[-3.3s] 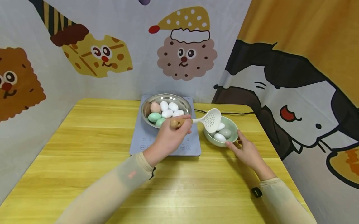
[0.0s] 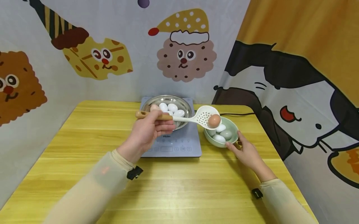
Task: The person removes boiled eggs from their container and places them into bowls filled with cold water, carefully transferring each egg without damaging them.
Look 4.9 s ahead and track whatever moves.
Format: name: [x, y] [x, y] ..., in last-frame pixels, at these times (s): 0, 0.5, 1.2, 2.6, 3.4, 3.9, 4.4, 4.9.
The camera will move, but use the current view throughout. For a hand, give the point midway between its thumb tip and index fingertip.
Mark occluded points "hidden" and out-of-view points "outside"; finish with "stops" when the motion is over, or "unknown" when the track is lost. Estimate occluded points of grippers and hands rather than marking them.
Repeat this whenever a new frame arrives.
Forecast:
white slotted spoon with wooden handle: [188, 119] [200, 124] [206, 120] [165, 116] [154, 121] [144, 118] [172, 117] [199, 119]
brown egg: [214, 121] [220, 129] stops
white egg: [179, 114] [179, 114] [179, 114] [179, 114] [178, 121] [174, 112] [201, 115] [222, 122]
left hand: [167, 114] [188, 120] [200, 127] [163, 131] [139, 122] [126, 117] [153, 116] [185, 117]

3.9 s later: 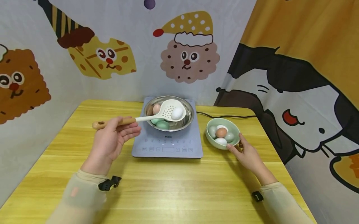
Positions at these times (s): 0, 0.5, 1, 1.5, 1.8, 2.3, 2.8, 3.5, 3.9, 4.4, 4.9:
white slotted spoon with wooden handle: [148, 118] [176, 117] [202, 120] [214, 120] [215, 119] [213, 117] [176, 104] [156, 116] [160, 115] [160, 113] [156, 115]
white egg: [177, 113] [203, 116] [224, 124] [231, 126] [232, 126] [228, 140] stops
white egg: [171, 115] [171, 115] [171, 115] [171, 115] [171, 115] [171, 115] [171, 115] [176, 118] [180, 121] [181, 120] [183, 119]
left hand: [129, 116] [156, 116] [188, 117] [204, 120] [207, 121] [206, 117] [164, 115] [150, 124] [151, 119] [152, 115] [142, 112]

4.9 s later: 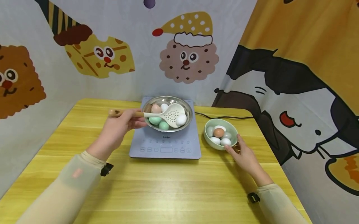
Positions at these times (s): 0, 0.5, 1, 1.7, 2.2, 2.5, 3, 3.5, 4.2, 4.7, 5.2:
white slotted spoon with wooden handle: [154, 115] [150, 114] [181, 114] [197, 120] [197, 114] [199, 112] [161, 105] [149, 115] [145, 118] [149, 113] [180, 109]
white egg: [181, 119] [181, 113] [208, 115] [215, 127] [213, 127] [212, 132] stops
mint green egg: [164, 126] [164, 126] [164, 126] [164, 126] [164, 126] [164, 126] [164, 126] [166, 125] [176, 124] [181, 115] [209, 111]
left hand: [141, 112] [131, 110] [162, 109] [187, 118] [191, 115] [190, 113] [148, 113] [139, 121] [129, 113] [130, 108] [160, 104]

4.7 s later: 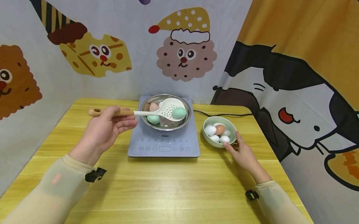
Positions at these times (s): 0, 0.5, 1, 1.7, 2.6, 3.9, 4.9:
white slotted spoon with wooden handle: [146, 113] [177, 108] [196, 112] [203, 112] [159, 102] [163, 109] [158, 119]
mint green egg: [179, 113] [208, 109] [217, 117] [213, 121] stops
white egg: [173, 108] [173, 108] [173, 108] [173, 108] [173, 108] [172, 110] [174, 123]
left hand: [127, 108] [157, 103] [184, 109] [197, 110] [149, 119] [161, 122] [149, 134]

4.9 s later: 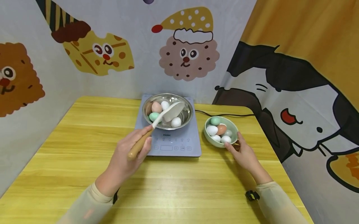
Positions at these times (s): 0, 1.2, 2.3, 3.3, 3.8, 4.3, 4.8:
white slotted spoon with wooden handle: [160, 118] [148, 119] [203, 114] [216, 112] [207, 103] [150, 100] [153, 102]
white egg: [176, 122] [179, 117] [226, 120] [233, 125] [233, 132] stops
left hand: [151, 133] [130, 115] [189, 109] [210, 109] [199, 102] [140, 107] [149, 112]

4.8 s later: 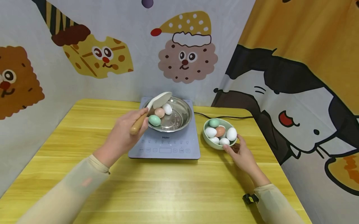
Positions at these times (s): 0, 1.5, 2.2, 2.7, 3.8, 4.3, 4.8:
white slotted spoon with wooden handle: [152, 105] [168, 115] [164, 113] [165, 118] [161, 109] [203, 109] [213, 108]
white egg: [167, 109] [179, 122] [178, 123] [179, 124] [189, 112] [226, 118] [229, 125]
pale pink egg: [160, 113] [169, 125] [166, 126] [165, 126] [163, 124] stops
left hand: [148, 114] [162, 118] [159, 116] [161, 122] [141, 104] [189, 102] [204, 104]

